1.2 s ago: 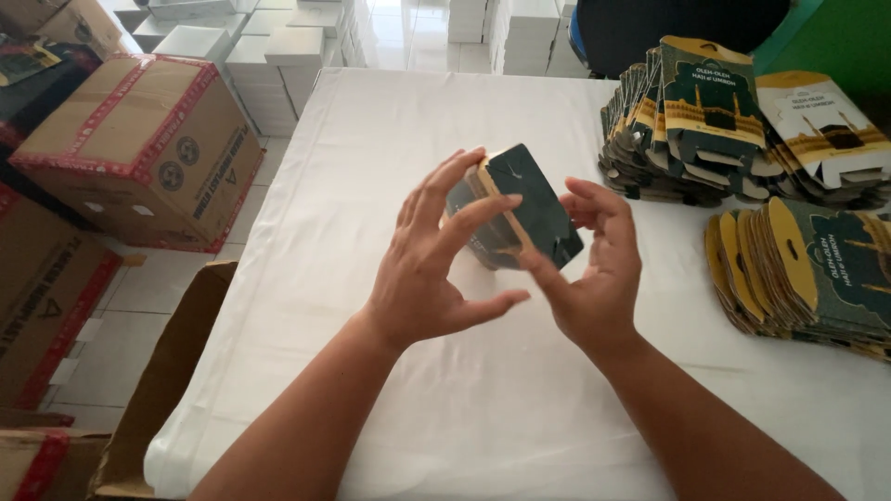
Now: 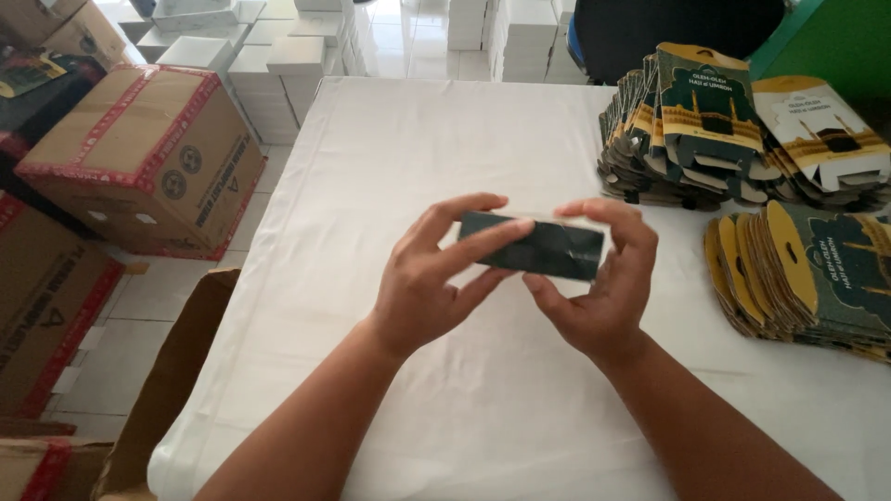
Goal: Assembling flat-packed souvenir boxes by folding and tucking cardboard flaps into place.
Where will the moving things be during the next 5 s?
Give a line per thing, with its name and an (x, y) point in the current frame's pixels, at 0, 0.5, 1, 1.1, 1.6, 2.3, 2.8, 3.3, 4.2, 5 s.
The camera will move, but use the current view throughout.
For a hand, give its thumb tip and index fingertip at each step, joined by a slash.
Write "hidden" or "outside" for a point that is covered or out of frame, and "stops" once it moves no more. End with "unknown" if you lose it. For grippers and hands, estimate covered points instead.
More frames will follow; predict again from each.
dark green and gold souvenir box: (529, 246) (516, 170) (509, 205) (485, 244) (482, 239) (498, 255) (496, 259) (495, 260) (502, 270) (500, 228)
left hand: (513, 265)/(522, 225) (413, 183)/(417, 154) (475, 217)/(375, 137) (493, 242)/(410, 144) (515, 271)/(438, 149) (527, 293)/(478, 181) (461, 231)/(442, 159) (480, 237)/(470, 217) (475, 235)/(467, 256) (507, 253)/(456, 199)
right hand: (526, 269)/(595, 213) (521, 259)/(555, 201) (556, 227)/(593, 193) (529, 232)/(551, 196) (562, 218)/(556, 213) (548, 302)/(535, 252) (541, 253)/(542, 226) (508, 269)/(551, 218) (573, 253)/(551, 245) (521, 232)/(571, 172)

